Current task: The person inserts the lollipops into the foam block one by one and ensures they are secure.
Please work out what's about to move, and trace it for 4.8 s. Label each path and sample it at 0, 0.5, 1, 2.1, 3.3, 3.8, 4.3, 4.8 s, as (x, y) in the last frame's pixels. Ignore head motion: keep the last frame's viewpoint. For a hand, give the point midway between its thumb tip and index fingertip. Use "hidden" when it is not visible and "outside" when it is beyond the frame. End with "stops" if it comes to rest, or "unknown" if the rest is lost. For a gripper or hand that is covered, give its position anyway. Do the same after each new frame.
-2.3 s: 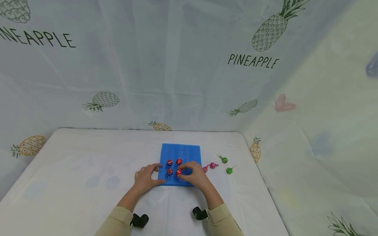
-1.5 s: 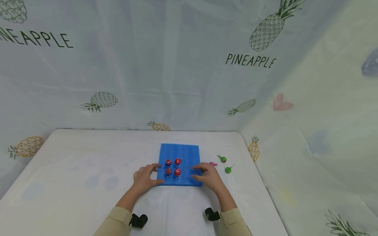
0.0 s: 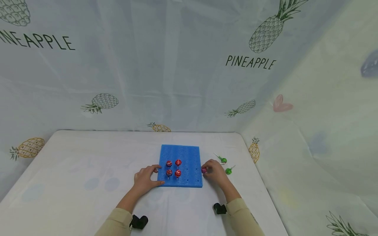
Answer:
pink-wrapped lollipop: (204, 170) (205, 170) (203, 168) (196, 161) (189, 162) stops
right hand: (204, 174) (204, 174) (203, 171) (195, 163) (189, 163) stops

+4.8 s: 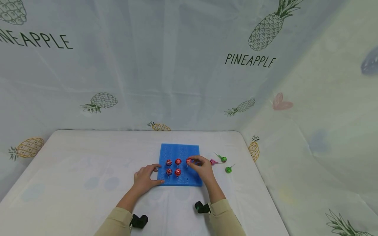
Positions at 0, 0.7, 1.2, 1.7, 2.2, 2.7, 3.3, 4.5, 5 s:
right hand: (189, 163) (189, 164) (189, 165) (198, 165) (209, 165) (214, 165) (214, 165) (212, 163) (209, 162)

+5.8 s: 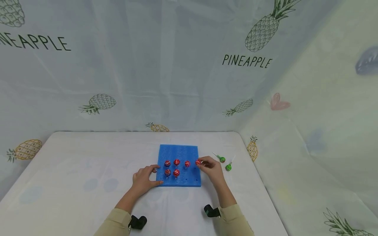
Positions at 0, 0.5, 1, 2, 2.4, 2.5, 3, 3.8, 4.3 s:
pink-wrapped lollipop: (198, 163) (194, 166) (190, 169) (189, 172) stops
right hand: (198, 164) (194, 168) (191, 171) (189, 174) (189, 174) (189, 175) (189, 176) (189, 176) (202, 174)

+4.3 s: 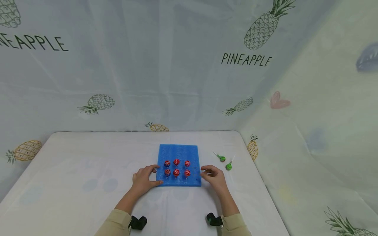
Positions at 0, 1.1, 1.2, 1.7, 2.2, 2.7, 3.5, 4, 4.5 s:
green-wrapped lollipop: (229, 167) (228, 167) (228, 167) (229, 168) (229, 167) (228, 168) (218, 168) (212, 167) (207, 164)
right hand: (202, 174) (229, 173) (230, 172) (228, 170) (229, 171) (228, 171) (217, 171) (210, 170) (207, 167)

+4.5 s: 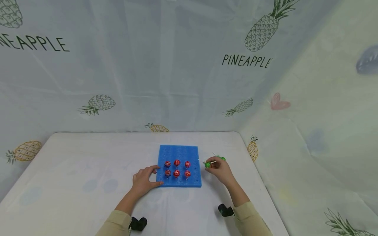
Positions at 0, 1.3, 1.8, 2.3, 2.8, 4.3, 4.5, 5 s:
green-wrapped lollipop: (208, 165) (202, 164) (199, 164) stops
right hand: (207, 168) (202, 167) (200, 166) (198, 165) (198, 164) (205, 163) (210, 163) (220, 161)

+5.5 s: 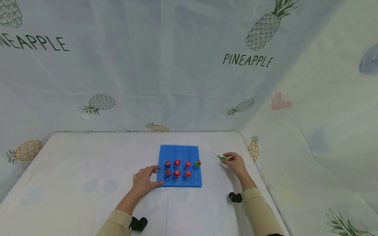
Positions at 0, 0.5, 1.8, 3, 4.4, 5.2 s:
green-wrapped lollipop: (223, 159) (223, 159) (223, 160) (217, 165) (209, 169) (205, 171)
right hand: (225, 160) (224, 161) (224, 162) (218, 168) (210, 172) (205, 174)

